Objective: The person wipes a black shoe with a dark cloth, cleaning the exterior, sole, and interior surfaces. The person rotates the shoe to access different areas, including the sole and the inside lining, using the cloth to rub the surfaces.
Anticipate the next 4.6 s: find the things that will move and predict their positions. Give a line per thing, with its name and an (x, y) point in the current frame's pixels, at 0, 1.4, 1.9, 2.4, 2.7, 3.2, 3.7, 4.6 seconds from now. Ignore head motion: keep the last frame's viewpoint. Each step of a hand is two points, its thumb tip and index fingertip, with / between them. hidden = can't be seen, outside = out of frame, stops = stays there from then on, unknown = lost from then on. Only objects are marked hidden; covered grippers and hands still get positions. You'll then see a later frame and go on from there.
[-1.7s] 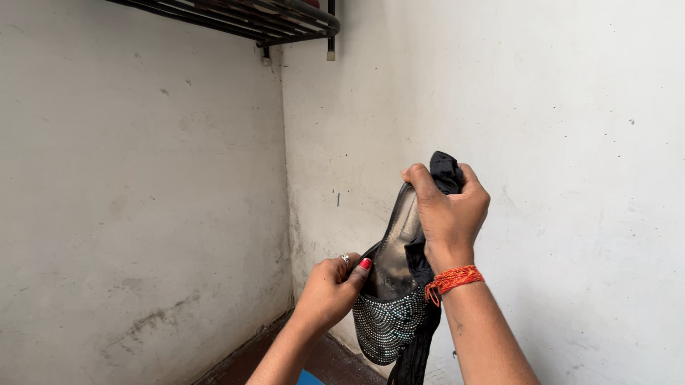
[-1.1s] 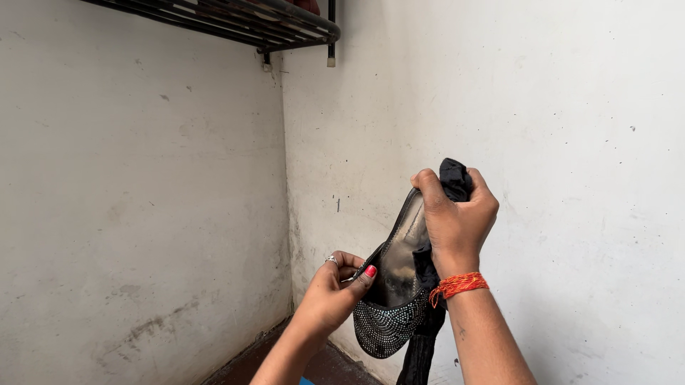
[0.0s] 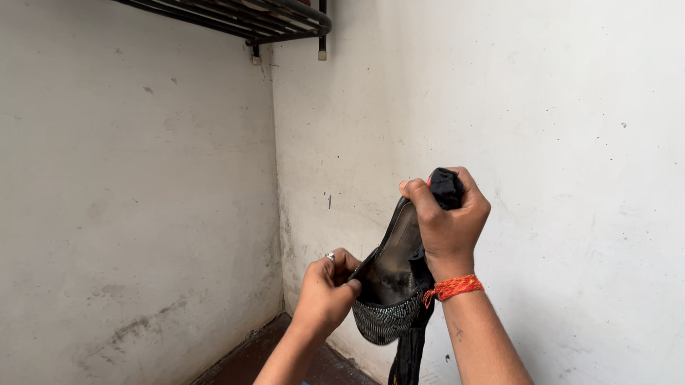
black rhinestone slip-on shoe: (394, 267) (391, 238) (330, 245) (307, 263) (329, 265) (350, 275) (348, 275) (352, 284)
dark cloth with gold trim: (418, 283) (419, 282) (387, 303) (437, 312) (461, 312) (427, 328) (405, 325) (405, 326)
left hand: (358, 285)/(362, 275) (355, 238)/(354, 258) (260, 222)/(282, 238) (310, 246)/(240, 265) (350, 261)/(287, 235) (376, 291)/(323, 241) (380, 286)/(311, 256) (386, 291)/(336, 260)
right hand: (415, 180)/(424, 189) (462, 168)/(468, 181) (425, 214)/(416, 209) (437, 220)/(438, 225) (458, 212)/(458, 220) (367, 250)/(366, 251) (347, 273)/(360, 267) (349, 265)/(359, 266)

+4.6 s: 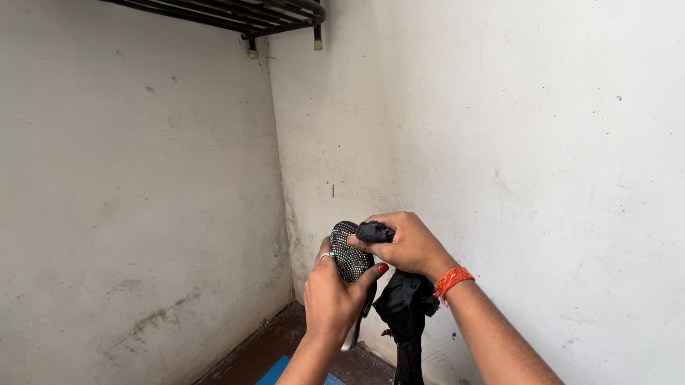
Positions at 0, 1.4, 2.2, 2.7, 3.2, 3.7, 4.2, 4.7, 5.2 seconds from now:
black rhinestone slip-on shoe: (353, 263) (353, 270) (323, 262) (351, 251) (354, 237) (338, 212) (366, 178) (406, 169) (506, 184)
dark cloth with gold trim: (405, 299) (413, 267) (381, 307) (398, 299) (403, 286) (374, 275) (380, 244) (414, 220) (501, 223)
left hand: (386, 268)/(337, 242) (312, 216)/(333, 225) (280, 207)/(287, 222) (330, 203)/(343, 217) (323, 201)/(353, 211) (311, 180)/(340, 196) (362, 143)/(346, 178) (415, 138)/(390, 174) (511, 155)/(486, 199)
right hand: (349, 245)/(360, 246) (433, 180)/(426, 187) (351, 269)/(339, 253) (372, 242)/(368, 228) (377, 231)/(366, 227) (361, 245)/(342, 208) (386, 209)/(378, 173) (438, 182)/(430, 145) (516, 193)/(510, 161)

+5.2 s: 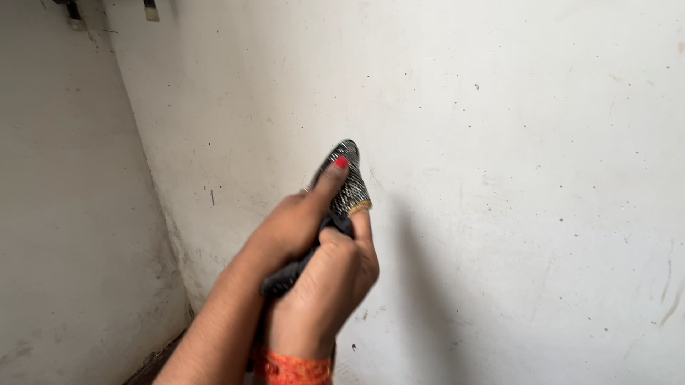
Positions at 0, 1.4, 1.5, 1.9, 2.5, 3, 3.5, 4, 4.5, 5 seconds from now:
black rhinestone slip-on shoe: (346, 198) (244, 177) (239, 178) (213, 209) (39, 280) (41, 302) outside (3, 294) (7, 314) outside
dark cloth with gold trim: (291, 274) (221, 266) (214, 268) (204, 286) (73, 343) outside outside outside (115, 379) outside
left hand: (340, 165)/(332, 215) (232, 147)/(264, 190) (226, 153)/(261, 195) (190, 174)/(233, 218) outside/(79, 244) outside/(15, 258) outside outside/(69, 267) outside/(85, 274) outside/(77, 294)
right hand: (308, 231)/(312, 182) (236, 214)/(239, 155) (232, 221)/(235, 170) (214, 248)/(215, 196) (95, 305)/(57, 287) (100, 320)/(94, 322) (65, 364)/outside (62, 345)/(25, 293) (41, 309)/(25, 283) (49, 372)/outside

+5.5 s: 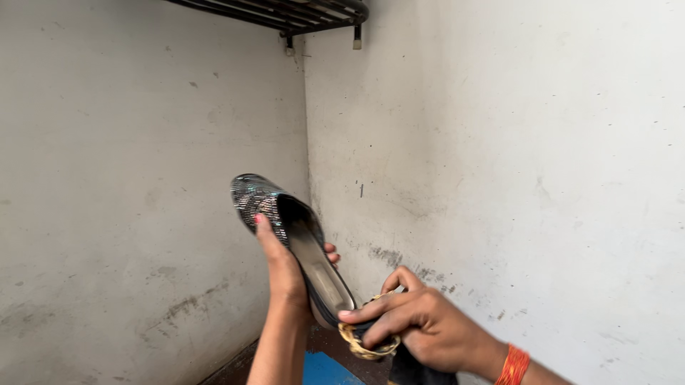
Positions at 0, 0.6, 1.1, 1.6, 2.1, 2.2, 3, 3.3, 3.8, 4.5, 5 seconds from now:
black rhinestone slip-on shoe: (293, 241) (339, 250) (378, 252) (349, 241) (364, 243) (360, 242) (353, 232) (367, 235) (362, 251) (343, 240) (308, 239)
dark cloth with gold trim: (405, 358) (432, 291) (431, 270) (425, 288) (426, 276) (424, 274) (382, 276) (393, 304) (413, 328) (365, 317) (389, 284)
left hand: (256, 218)/(316, 228) (304, 207)/(358, 228) (345, 210)/(399, 230) (307, 204)/(364, 213) (333, 208)/(367, 227) (334, 208)/(370, 227) (340, 214)/(376, 228) (361, 213)/(365, 216) (330, 198)/(366, 215) (306, 191)/(339, 203) (267, 196)/(290, 195)
right hand: (409, 331)/(367, 341) (441, 245)/(439, 243) (461, 211)/(443, 230) (445, 222)/(424, 236) (452, 218)/(428, 220) (438, 225)/(419, 218) (383, 264)/(364, 232) (382, 247)/(369, 217) (386, 277)/(352, 254) (357, 252)/(340, 239) (393, 241)/(371, 220)

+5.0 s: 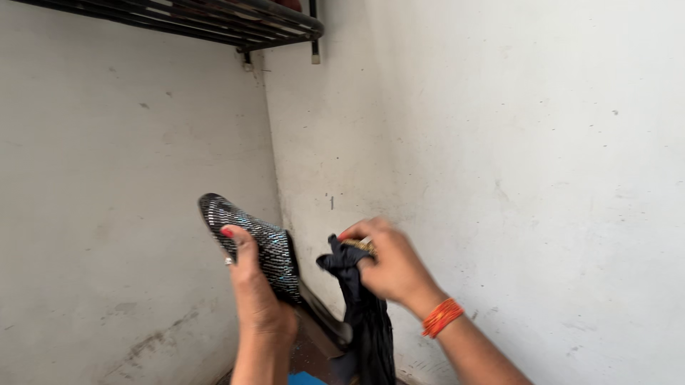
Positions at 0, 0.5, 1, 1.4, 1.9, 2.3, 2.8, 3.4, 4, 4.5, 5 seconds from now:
black rhinestone slip-on shoe: (274, 267) (302, 265) (354, 275) (353, 274) (360, 290) (367, 287) (382, 282) (388, 256) (386, 250) (368, 279) (348, 276)
dark cloth with gold trim: (362, 305) (361, 315) (385, 284) (372, 288) (418, 365) (413, 375) (418, 362) (437, 359) (422, 281) (397, 317) outside
left hand: (227, 228)/(254, 222) (251, 229)/(290, 225) (309, 224)/(351, 240) (301, 222)/(357, 240) (331, 224)/(337, 249) (331, 222)/(366, 238) (362, 207)/(371, 222) (369, 202)/(335, 195) (362, 178)/(377, 197) (351, 214)/(373, 231) (317, 206)/(345, 223)
right hand: (364, 260)/(340, 240) (346, 297)/(323, 257) (372, 283)/(362, 257) (372, 303)/(356, 305) (372, 291)/(358, 288) (389, 287)/(378, 297) (375, 291)/(356, 281) (402, 265)/(382, 235) (400, 266)/(390, 221) (370, 273)/(368, 258) (364, 241)/(357, 241)

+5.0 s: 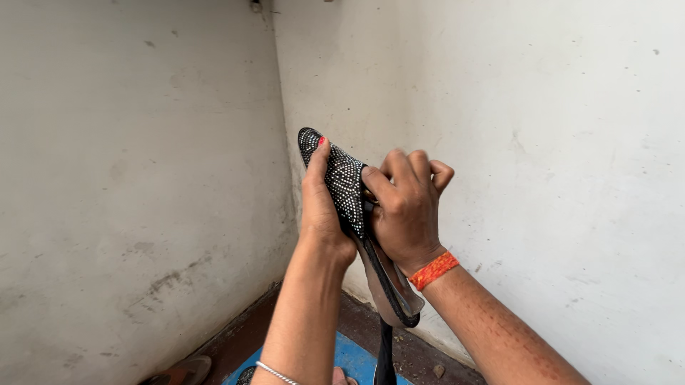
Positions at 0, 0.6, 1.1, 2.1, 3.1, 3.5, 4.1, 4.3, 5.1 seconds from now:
black rhinestone slip-on shoe: (353, 214) (344, 213) (331, 195) (363, 226) (336, 206) (307, 207) (289, 198) (315, 197) (286, 196)
dark cloth with gold trim: (385, 337) (374, 303) (404, 273) (384, 285) (361, 267) (358, 268) (382, 252) (409, 256) (396, 257)
left hand: (323, 141)/(352, 161) (319, 143)/(334, 158) (307, 125)/(313, 132) (322, 157)/(363, 175) (298, 131)/(319, 148) (254, 144)/(268, 153) (201, 154)/(247, 156) (273, 147)/(282, 151) (223, 150)/(243, 202)
right hand: (371, 180)/(364, 181) (358, 212)/(358, 197) (399, 215)/(397, 201) (372, 206)/(362, 225) (357, 228)/(343, 232) (349, 239)/(329, 229) (367, 237)/(354, 225) (381, 223)/(368, 206) (375, 225)/(357, 205)

